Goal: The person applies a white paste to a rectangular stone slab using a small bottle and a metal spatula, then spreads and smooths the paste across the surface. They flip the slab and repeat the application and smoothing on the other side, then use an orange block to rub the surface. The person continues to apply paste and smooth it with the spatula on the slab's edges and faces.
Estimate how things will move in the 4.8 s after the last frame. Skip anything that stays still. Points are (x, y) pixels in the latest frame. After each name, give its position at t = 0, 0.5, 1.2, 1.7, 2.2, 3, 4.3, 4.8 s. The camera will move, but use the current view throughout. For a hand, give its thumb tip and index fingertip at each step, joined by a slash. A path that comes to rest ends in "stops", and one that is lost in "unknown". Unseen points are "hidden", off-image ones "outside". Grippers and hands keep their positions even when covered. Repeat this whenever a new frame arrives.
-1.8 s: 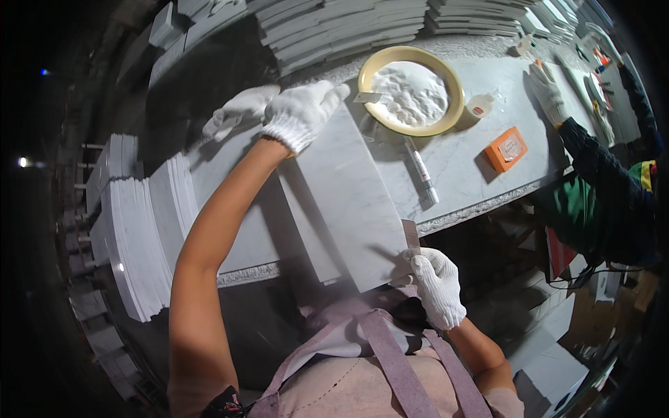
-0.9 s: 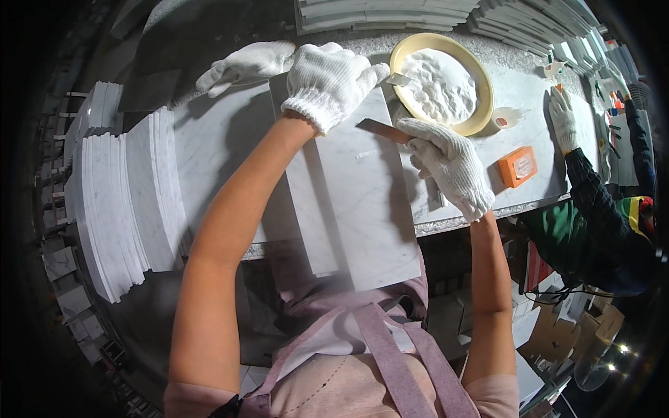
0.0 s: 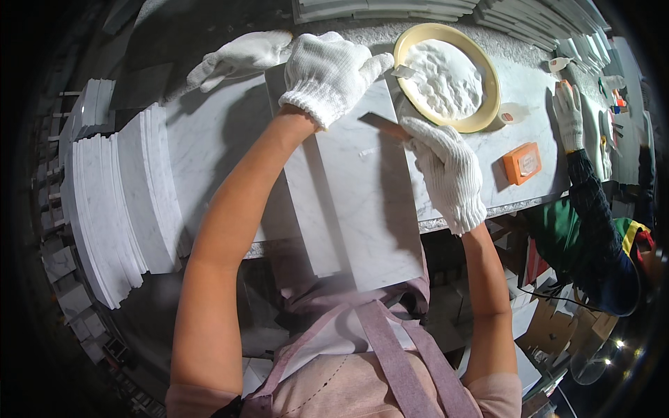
rectangular white marble slab: (369, 184) (370, 178) (371, 179) (370, 180) (369, 180) (370, 181) (362, 179) (341, 194)
flat metal spatula blade: (386, 125) (389, 120) (378, 147) (365, 181) (371, 139) (380, 204) (463, 231) (418, 207)
left hand: (389, 61)/(353, 69) (389, 64)/(355, 69) (390, 61)/(355, 67) (391, 61)/(355, 67) (388, 58)/(355, 66) (388, 60)/(355, 64) (375, 43)/(340, 57) (296, 25)/(314, 46)
right hand: (421, 144)/(407, 125) (424, 149)/(412, 127) (417, 166)/(400, 146) (411, 181)/(386, 163) (416, 160)/(392, 138) (422, 194)/(401, 177) (452, 248)/(441, 243) (386, 275)/(379, 248)

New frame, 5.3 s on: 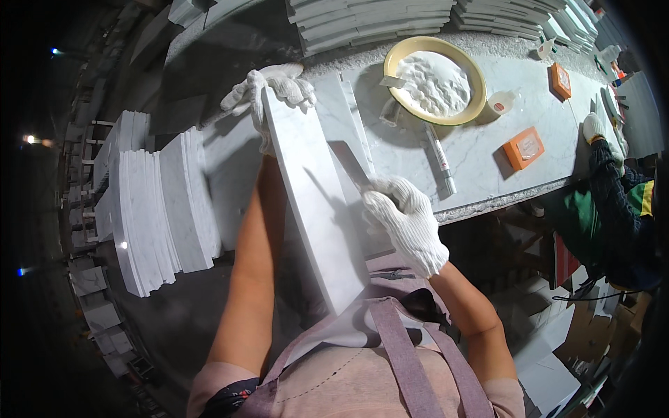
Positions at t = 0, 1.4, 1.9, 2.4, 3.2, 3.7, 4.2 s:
rectangular white marble slab: (317, 193) (319, 196) (339, 186) (358, 182) stops
flat metal spatula blade: (352, 167) (305, 157) (317, 124) (329, 94) (343, 121) (343, 116) (347, 115)
left hand: (245, 80)/(276, 99) (256, 72)/(295, 93) (292, 53)/(316, 84) (318, 54)/(333, 69) (324, 52)/(334, 70) (323, 52)/(331, 74) (326, 51)/(332, 76)
right hand: (367, 193)/(363, 186) (328, 186)/(320, 152) (409, 159)/(396, 153) (364, 105)/(353, 90) (381, 146)/(364, 115) (376, 136)/(367, 115) (381, 134)/(374, 118)

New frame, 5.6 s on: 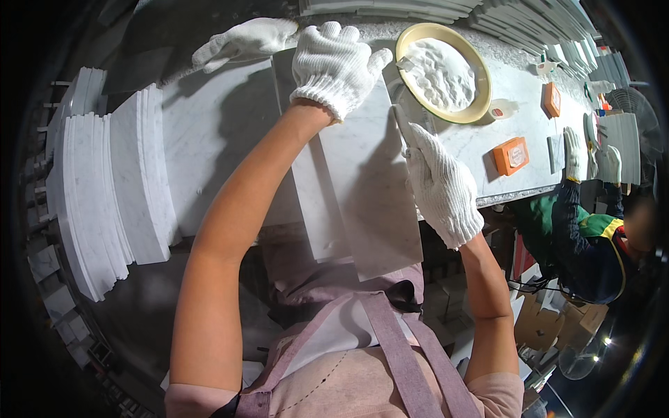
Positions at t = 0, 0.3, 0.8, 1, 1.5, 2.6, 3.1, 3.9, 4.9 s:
flat metal spatula blade: (401, 123) (400, 123) (396, 143) (397, 140) (399, 131) (440, 149) (444, 152) (458, 89) (456, 106)
left hand: (384, 57)/(355, 58) (384, 56)/(354, 55) (385, 56)/(353, 56) (385, 55)/(353, 55) (384, 55)/(353, 56) (381, 53)/(349, 54) (382, 54)/(352, 57) (382, 156)/(379, 85) (383, 64)/(361, 60)
right hand: (415, 154)/(412, 128) (412, 152)/(408, 128) (404, 151)/(399, 131) (406, 160)/(394, 140) (408, 162)/(405, 131) (439, 179)/(422, 174) (458, 175)/(457, 157) (473, 103)/(473, 92) (410, 224)/(415, 200)

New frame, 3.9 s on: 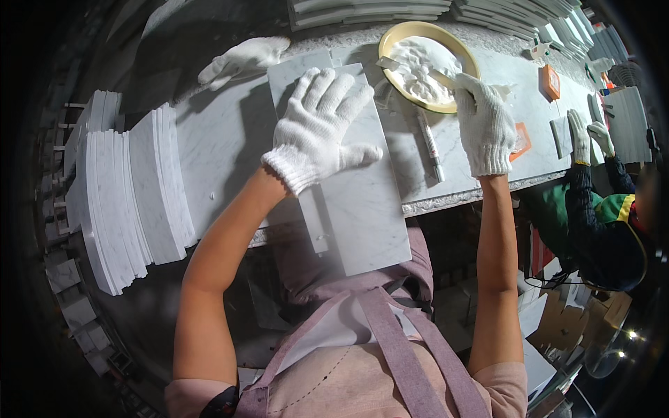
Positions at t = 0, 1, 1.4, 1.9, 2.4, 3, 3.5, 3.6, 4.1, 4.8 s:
rectangular white marble slab: (359, 172) (369, 172) (384, 164) (377, 163) (369, 166) (357, 169) stops
flat metal spatula blade: (443, 80) (445, 97) stops
flat metal spatula blade: (389, 64) (389, 64) (389, 64) (389, 64) (424, 79) (366, 113) (360, 128) (360, 117) (353, 132) (349, 142)
left hand: (375, 152)/(365, 86) (368, 67)/(349, 65) (367, 67)/(357, 63) (365, 68)/(352, 68) (364, 66)/(349, 65) stops
right hand: (459, 91)/(459, 81) (407, 216)/(411, 192) (418, 216)/(424, 215) (401, 68)/(396, 47) (457, 78)/(453, 67) (398, 131)/(385, 114) (393, 134)/(378, 119) (394, 133)/(379, 117) (386, 140)/(368, 124) (386, 138)/(362, 128)

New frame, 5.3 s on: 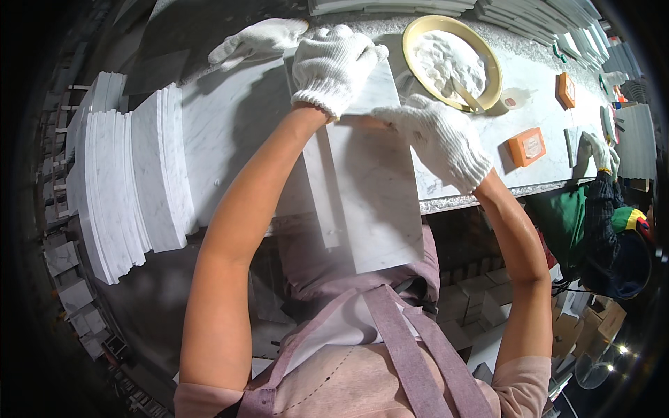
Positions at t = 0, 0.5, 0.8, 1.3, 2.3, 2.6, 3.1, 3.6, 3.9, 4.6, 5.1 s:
rectangular white marble slab: (374, 165) (373, 166) (374, 165) (375, 164) (375, 163) (375, 163) (386, 156) (398, 156) (390, 157) (376, 157) (374, 173)
flat metal spatula blade: (364, 121) (363, 120) (366, 115) (362, 140) (381, 122) (389, 110) (488, 178) (523, 123) (455, 69) (463, 93) (463, 93)
left hand: (381, 52)/(367, 53) (380, 52)/(367, 53) (384, 52)/(368, 53) (380, 52)/(368, 54) (380, 52)/(370, 54) (380, 52)/(367, 53) (385, 50)/(361, 48) (386, 50)/(374, 46) (383, 51)/(367, 52) (387, 55)/(367, 53) (396, 73)/(372, 70)
right hand: (407, 130)/(386, 116) (407, 130)/(381, 115) (404, 127)/(380, 115) (410, 132)/(383, 123) (418, 128)/(397, 111) (424, 124)/(404, 104) (491, 212)/(495, 181) (537, 148)/(543, 122) (475, 70)/(471, 65) (509, 139)/(526, 122) (511, 175)/(526, 142)

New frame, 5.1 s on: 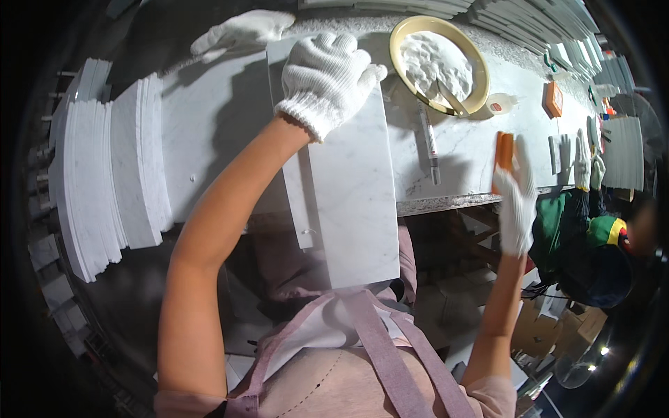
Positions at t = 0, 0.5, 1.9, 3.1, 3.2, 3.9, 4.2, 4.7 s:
rectangular white marble slab: (352, 172) (353, 165) (351, 156) (350, 163) stops
orange block: (504, 162) (406, 147) (407, 168) (402, 137) (402, 162) (400, 185) (410, 169) (403, 188)
left hand: (381, 72)/(356, 67) (385, 78)/(376, 63) (387, 74)/(367, 67) (391, 80)/(376, 70) (387, 75)/(372, 67) (386, 70)/(370, 63) (386, 71)/(370, 65) (386, 72)/(367, 69)
right hand: (493, 180)/(510, 148) (405, 161)/(417, 126) (400, 171)/(416, 135) (399, 161)/(415, 129) (397, 172)/(411, 135) (393, 186)/(410, 146) (404, 170)/(419, 146) (401, 177)/(415, 145)

